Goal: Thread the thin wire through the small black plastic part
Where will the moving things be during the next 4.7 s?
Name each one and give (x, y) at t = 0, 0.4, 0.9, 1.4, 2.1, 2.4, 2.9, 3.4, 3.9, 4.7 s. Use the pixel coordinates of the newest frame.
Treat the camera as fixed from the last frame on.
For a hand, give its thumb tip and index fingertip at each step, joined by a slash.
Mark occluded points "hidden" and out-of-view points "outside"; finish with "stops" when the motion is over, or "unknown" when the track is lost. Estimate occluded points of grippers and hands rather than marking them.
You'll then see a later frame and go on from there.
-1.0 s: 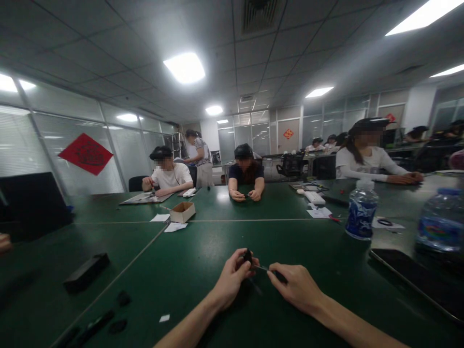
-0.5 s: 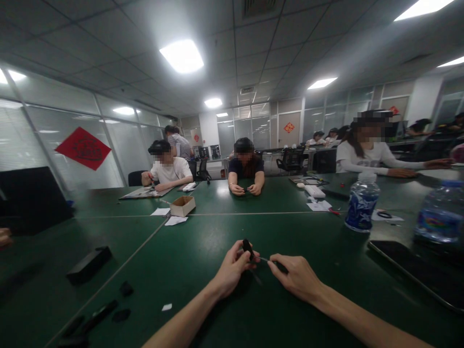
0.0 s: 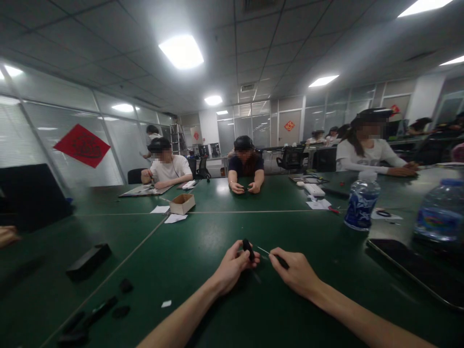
left hand: (251, 251)/(252, 247) (248, 248)/(249, 244) (250, 248)/(249, 246) (253, 252)/(254, 250) (246, 243)/(248, 244) stops
right hand: (271, 256)/(268, 262) (267, 262)/(266, 267) (268, 261)/(265, 264) (271, 255)/(268, 260) (268, 262)/(266, 264) (271, 263)/(265, 264) (271, 265)/(265, 263) (270, 266)/(263, 262) (269, 267)/(260, 259) (269, 262)/(262, 257)

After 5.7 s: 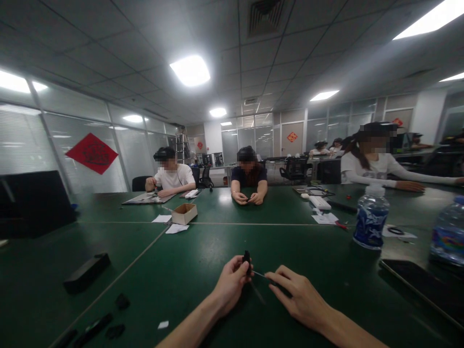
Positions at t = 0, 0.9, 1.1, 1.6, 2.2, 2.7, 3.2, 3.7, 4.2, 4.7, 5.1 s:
left hand: (250, 261)/(251, 261) (249, 261)/(251, 262) (249, 261)/(252, 262) (250, 262)/(252, 263) (252, 263)/(253, 264) (250, 263)/(251, 260) (251, 263)/(251, 260) (250, 261)/(251, 264) (251, 263)/(246, 252) (251, 262)/(244, 255) (250, 261)/(246, 259)

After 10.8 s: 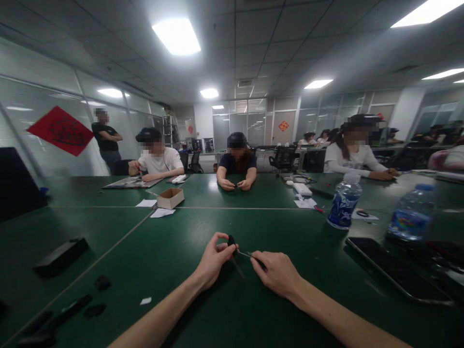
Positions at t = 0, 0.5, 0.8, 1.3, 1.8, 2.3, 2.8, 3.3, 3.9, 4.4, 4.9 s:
small black plastic part: (232, 245) (231, 246) (231, 246) (231, 247) (237, 253) (231, 245) (233, 245) (233, 246) (235, 250) (229, 248) (234, 247)
left hand: (235, 245)/(230, 239) (235, 244)/(228, 240) (235, 244)/(228, 240) (235, 243)/(228, 241) (240, 251)/(233, 245) (234, 245)/(229, 239) (236, 247)/(230, 239) (236, 245)/(230, 239) (237, 249)/(231, 241) (236, 256)/(232, 236) (234, 257)/(239, 243)
right hand: (254, 259)/(252, 262) (253, 258)/(253, 262) (253, 258)/(253, 262) (253, 257)/(253, 262) (257, 251)/(255, 256) (253, 259)/(251, 263) (253, 259)/(251, 263) (253, 257)/(252, 262) (256, 251)/(253, 255) (253, 256)/(251, 261) (253, 258)/(250, 263)

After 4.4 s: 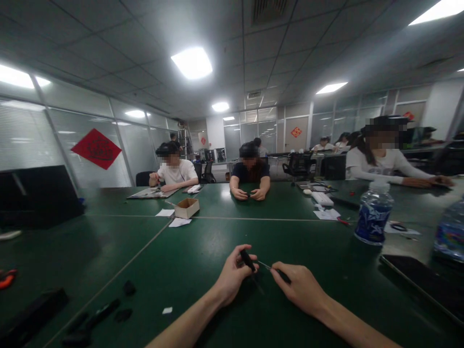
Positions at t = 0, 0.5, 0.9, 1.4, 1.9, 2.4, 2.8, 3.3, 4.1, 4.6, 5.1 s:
small black plastic part: (247, 260) (252, 260) (255, 262) (255, 263) (258, 266) (259, 269) (260, 268) (256, 264) (255, 262) (250, 262) (248, 260)
left hand: (255, 270)/(250, 248) (253, 271)/(257, 255) (253, 270)/(262, 260) (252, 274)/(262, 261) (251, 275)/(264, 266) (252, 275)/(267, 272) (252, 275)/(266, 270) (258, 283)/(258, 259) (258, 270)/(262, 257) (251, 256)/(253, 257) (252, 253)/(253, 253)
right hand: (273, 271)/(271, 276) (273, 272)/(269, 278) (273, 272)/(271, 280) (272, 274)/(271, 281) (272, 275)/(271, 283) (271, 277)/(272, 285) (272, 276)/(273, 284) (272, 272)/(273, 280) stops

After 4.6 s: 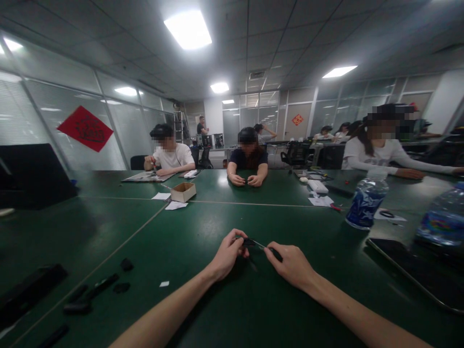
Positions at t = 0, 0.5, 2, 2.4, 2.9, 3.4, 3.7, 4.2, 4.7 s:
small black plastic part: (244, 242) (242, 240) (240, 234) (240, 236) (241, 236) (241, 235) (243, 237) (244, 239) (251, 250)
left hand: (245, 237)/(246, 238) (246, 234)/(247, 234) (244, 234)/(244, 230) (241, 233)/(244, 227) (243, 234)/(245, 226) (245, 237)/(247, 230) (247, 239)/(248, 233) (247, 238)/(250, 236) (254, 244)/(257, 246)

